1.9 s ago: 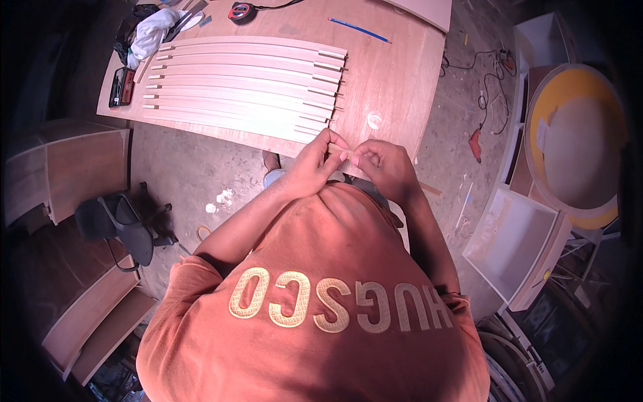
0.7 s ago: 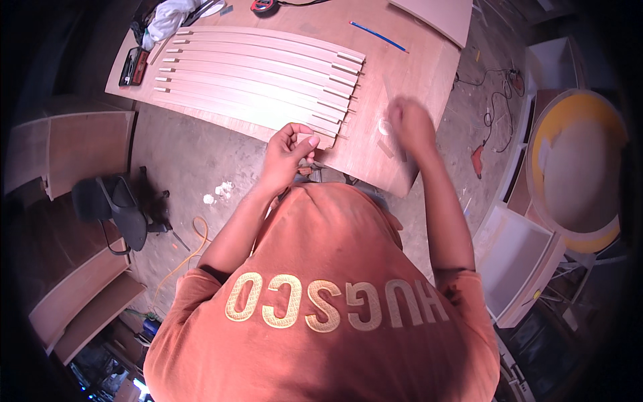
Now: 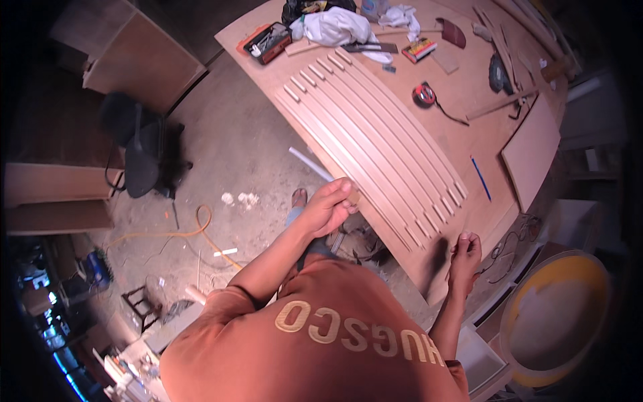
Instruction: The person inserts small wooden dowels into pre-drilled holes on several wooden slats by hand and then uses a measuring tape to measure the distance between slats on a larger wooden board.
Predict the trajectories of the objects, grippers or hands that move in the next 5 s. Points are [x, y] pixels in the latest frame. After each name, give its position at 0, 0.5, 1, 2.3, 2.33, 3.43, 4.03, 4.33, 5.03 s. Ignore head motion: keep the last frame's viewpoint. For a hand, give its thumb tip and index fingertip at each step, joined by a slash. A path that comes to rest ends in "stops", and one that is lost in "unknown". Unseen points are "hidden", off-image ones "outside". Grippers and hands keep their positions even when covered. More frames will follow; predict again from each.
bunch of small wooden shims: [351, 195] [229, 149] hidden hidden hidden hidden [316, 68] [317, 67] hidden
small flat wooden shim: [463, 239] [360, 112] [352, 88] [340, 61] [340, 62] [340, 65] hidden hidden hidden
left hand: [348, 183]/[355, 189] [225, 143]/[234, 135] [287, 75]/[290, 75] [336, 64]/[333, 65] [336, 64]/[333, 65] [336, 66]/[331, 69] [315, 56]/[327, 55] [314, 65]/[328, 58] [333, 70]/[326, 71]
right hand: [464, 234]/[459, 238] [355, 114]/[358, 111] [360, 94]/[359, 93] [346, 66]/[349, 65] [346, 66]/[349, 65] [344, 68]/[350, 63] [322, 66]/[330, 66] [319, 72]/[325, 75] [344, 65]/[345, 72]

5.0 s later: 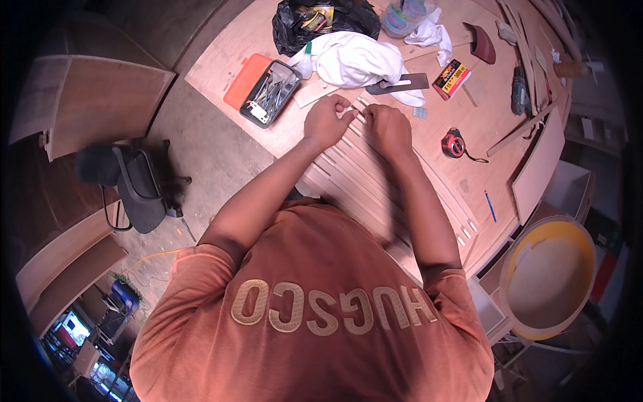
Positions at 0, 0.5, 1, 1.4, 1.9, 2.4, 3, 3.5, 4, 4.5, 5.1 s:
bunch of small wooden shims: hidden hidden hidden hidden hidden hidden [329, 125] [326, 129] [327, 139] hidden hidden
left hand: [355, 113]/[345, 109] [358, 114]/[345, 108] [356, 112]/[345, 106] [356, 113]/[345, 105] [355, 113]/[344, 103] [343, 112]/[334, 98] [325, 120]/[329, 108] [327, 125]/[332, 107] [329, 135]/[335, 123] [345, 117]/[338, 115] [343, 118]/[337, 119]
right hand: [371, 113]/[371, 117] [375, 125]/[377, 124] [369, 125]/[373, 121] [367, 126]/[371, 123] [366, 123]/[366, 114] [366, 125]/[369, 117] [365, 121]/[369, 118] [350, 127]/[357, 121] [355, 138]/[356, 139] [362, 126]/[363, 128] [362, 127]/[359, 130]

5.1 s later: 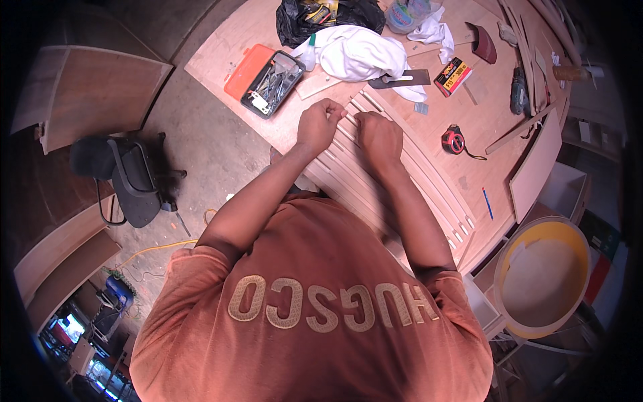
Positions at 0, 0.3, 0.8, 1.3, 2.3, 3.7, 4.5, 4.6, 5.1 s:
bunch of small wooden shims: hidden hidden [309, 124] [320, 140] hidden [317, 149] [317, 148] [311, 145] hidden
small flat wooden shim: hidden hidden hidden hidden hidden hidden [320, 151] [319, 152] [331, 129]
left hand: [344, 112]/[338, 113] [345, 110]/[338, 111] [314, 111]/[320, 103] [324, 144]/[333, 125] [338, 123]/[326, 122] [319, 146]/[324, 134] [312, 152]/[315, 134] [310, 147]/[313, 130] [324, 130]/[318, 125]
right hand: [363, 121]/[360, 124] [360, 123]/[364, 123] [359, 124]/[363, 123] [329, 150]/[331, 149] [350, 127]/[351, 126] [325, 159]/[328, 153] [324, 156]/[325, 157] [332, 150]/[332, 152] [344, 135]/[346, 139]

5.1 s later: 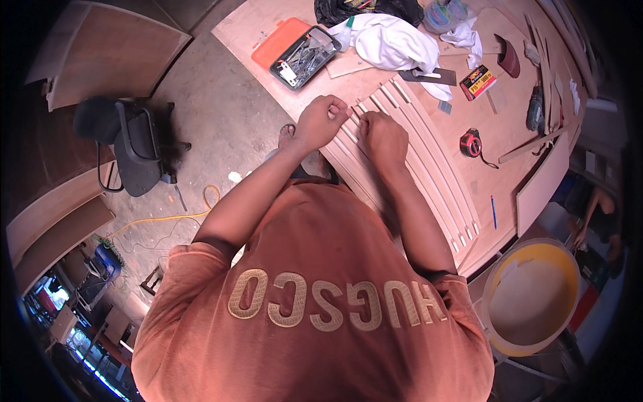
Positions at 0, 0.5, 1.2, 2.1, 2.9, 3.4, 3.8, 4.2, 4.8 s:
left hand: [348, 113]/[341, 108] [351, 118]/[339, 110] [352, 117]/[340, 110] [328, 114]/[332, 103] [344, 112]/[342, 107] [350, 112]/[345, 107] [332, 117]/[330, 109] [332, 125]/[332, 118] [308, 104]/[307, 94]
right hand: [368, 121]/[368, 125] [363, 118]/[365, 121] [366, 125]/[368, 128] [341, 131]/[345, 125] [360, 121]/[363, 122] [366, 126]/[371, 123] [368, 160]/[373, 157] [374, 156]/[376, 156] [457, 252]/[459, 249]

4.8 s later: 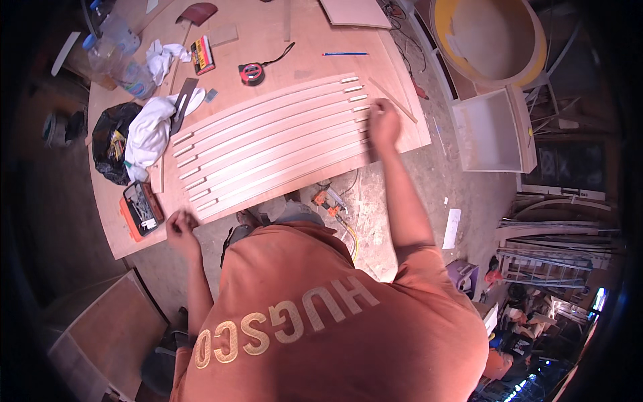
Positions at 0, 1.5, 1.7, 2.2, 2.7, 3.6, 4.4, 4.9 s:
long thin wooden strip: [393, 99] [269, 220] [269, 222] [258, 223] [256, 216] [247, 212] hidden hidden
bunch of snapped wooden shims: hidden hidden hidden hidden [231, 225] [226, 227] [229, 228] [236, 213]
left hand: [182, 215]/[178, 212] [265, 229]/[261, 231] [257, 232]/[253, 236] [240, 229]/[241, 236] [227, 234]/[237, 221] [231, 224]/[235, 229] [229, 226]/[234, 222] [231, 216]/[233, 213]
right hand: [371, 108]/[371, 103] [269, 225]/[272, 222] [266, 226]/[272, 224] [251, 225]/[260, 223] [250, 222]/[244, 218] [238, 217]/[239, 217] [306, 155]/[299, 152] [372, 87]/[375, 81]

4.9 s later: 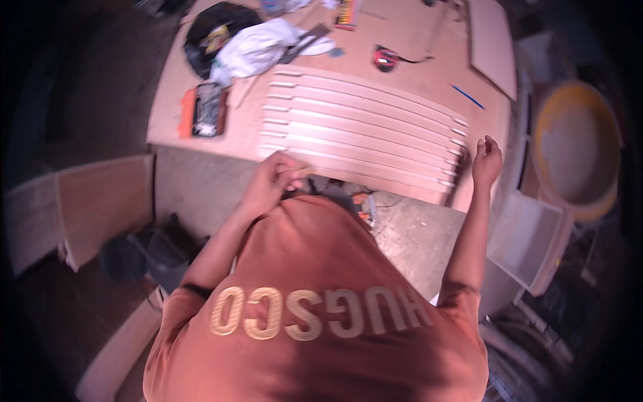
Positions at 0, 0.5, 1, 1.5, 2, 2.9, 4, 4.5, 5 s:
bunch of snapped wooden shims: [299, 172] [284, 179] [265, 155] [266, 148] [267, 141] hidden [263, 156] [269, 153] [271, 150]
left hand: [293, 172]/[296, 171] [281, 183]/[282, 178] [267, 155]/[266, 154] [276, 145]/[265, 140] [273, 137]/[267, 135] [265, 135]/[267, 138] [266, 158]/[260, 150] [279, 156]/[263, 147] [281, 153]/[261, 145]
right hand: [474, 141]/[478, 137] [292, 173]/[290, 169] [280, 140]/[281, 137] [282, 128]/[284, 126] [275, 128]/[280, 126] [281, 135]/[287, 132] [270, 148]/[268, 142] [281, 147]/[283, 144] [278, 148]/[280, 146]

